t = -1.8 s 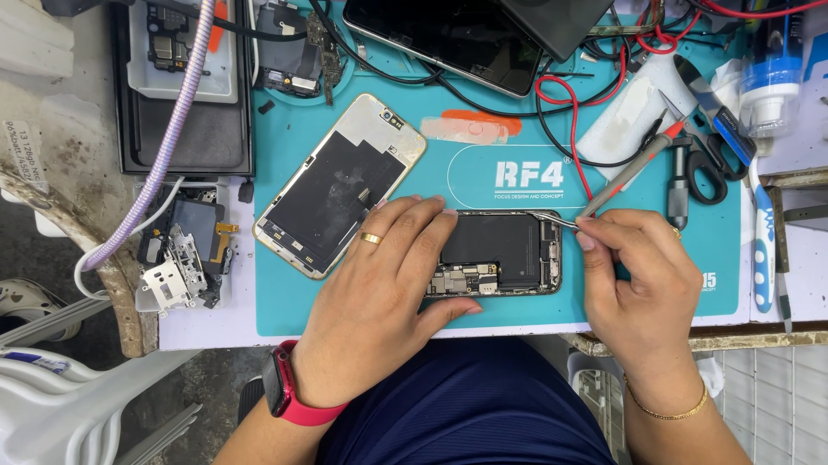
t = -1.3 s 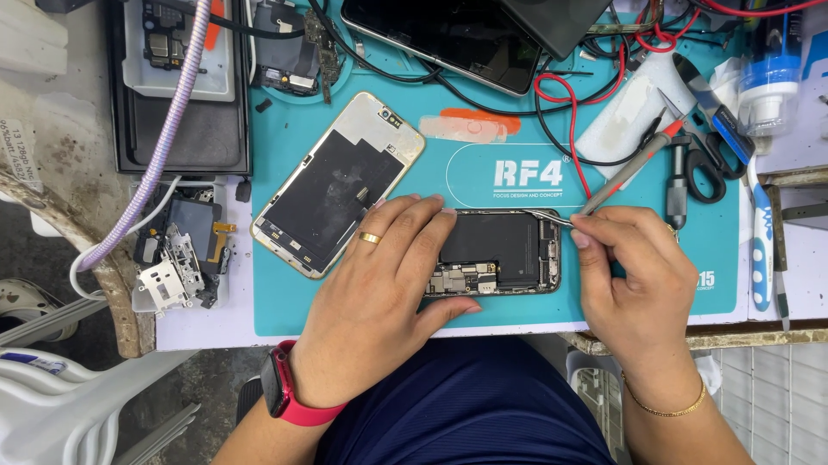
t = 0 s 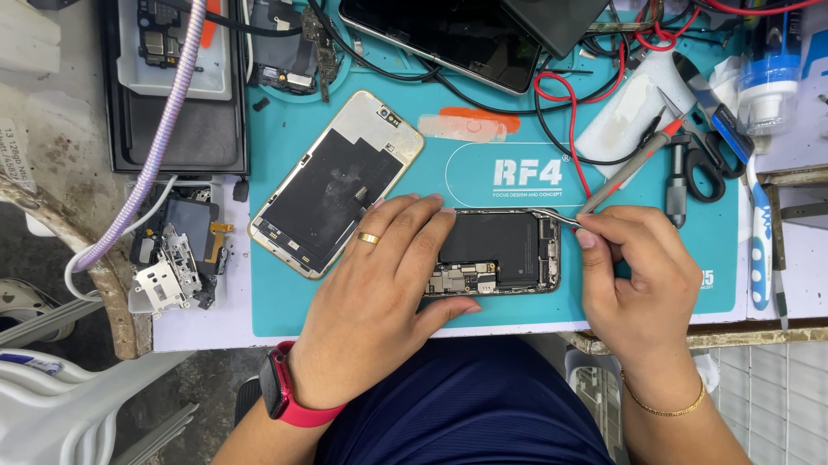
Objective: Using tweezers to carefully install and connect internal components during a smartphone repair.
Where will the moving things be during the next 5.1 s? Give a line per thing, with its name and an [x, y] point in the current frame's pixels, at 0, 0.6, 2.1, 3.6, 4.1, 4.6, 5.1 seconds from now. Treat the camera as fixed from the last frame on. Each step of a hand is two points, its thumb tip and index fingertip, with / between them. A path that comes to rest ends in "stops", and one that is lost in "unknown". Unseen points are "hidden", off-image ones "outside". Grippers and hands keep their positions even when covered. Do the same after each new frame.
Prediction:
left hand: [483, 307]/[451, 215] [483, 308]/[451, 214] [525, 201]/[529, 212] [526, 217]/[518, 237] [467, 340]/[474, 325] [464, 303]/[434, 240] [467, 303]/[434, 240]

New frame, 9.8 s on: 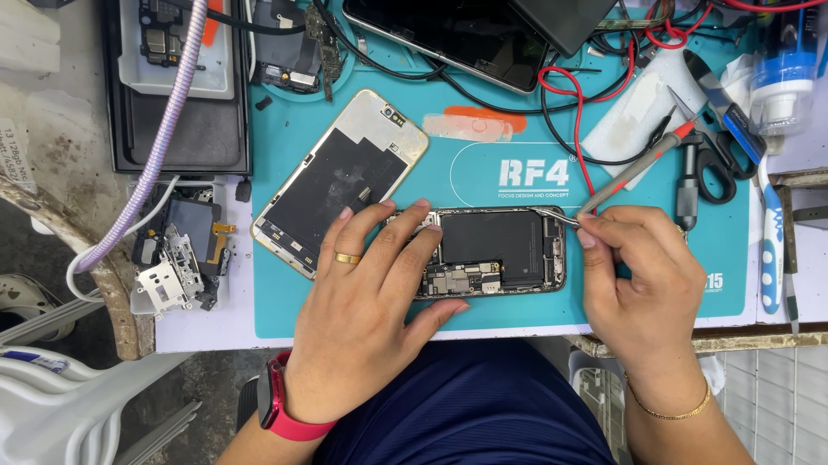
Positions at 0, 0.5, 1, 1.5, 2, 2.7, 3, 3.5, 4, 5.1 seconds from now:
curved metal tweezers: [568, 221] [571, 222] [569, 220] [570, 223] [570, 223] [564, 219] [561, 219] [578, 220] [587, 267] [581, 264]
left hand: [468, 303]/[436, 236] [467, 302]/[435, 235] [467, 302]/[435, 235] [468, 304]/[435, 234] [467, 303]/[435, 236] [468, 303]/[436, 233] [467, 302]/[435, 232] [467, 302]/[435, 235] [513, 300]/[526, 270] [526, 281]/[536, 260]
right hand: [590, 226]/[581, 224] [591, 227]/[586, 223] [591, 226]/[581, 224] [587, 227]/[583, 227] [590, 227]/[584, 223] [585, 222]/[575, 220] [576, 223]/[569, 221] [593, 226]/[590, 224] [609, 265]/[610, 257] [593, 272]/[591, 254]

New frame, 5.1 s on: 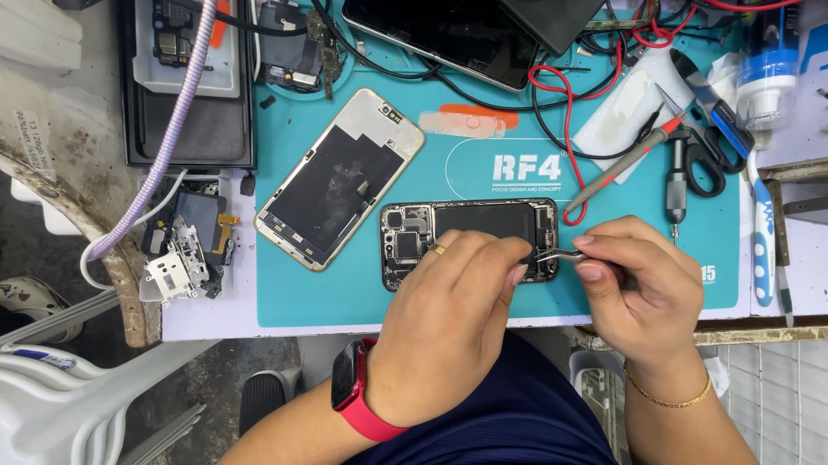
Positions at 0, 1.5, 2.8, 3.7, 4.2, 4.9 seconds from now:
curved metal tweezers: [572, 256] [565, 211] [558, 211] stops
left hand: [514, 268]/[524, 248] [507, 388]/[542, 365] [464, 280]/[430, 226] [464, 279]/[430, 227] [464, 279]/[430, 227] [466, 287]/[431, 227]
right hand: [583, 263]/[582, 246] [584, 215]/[583, 211] [575, 214]/[570, 214] stops

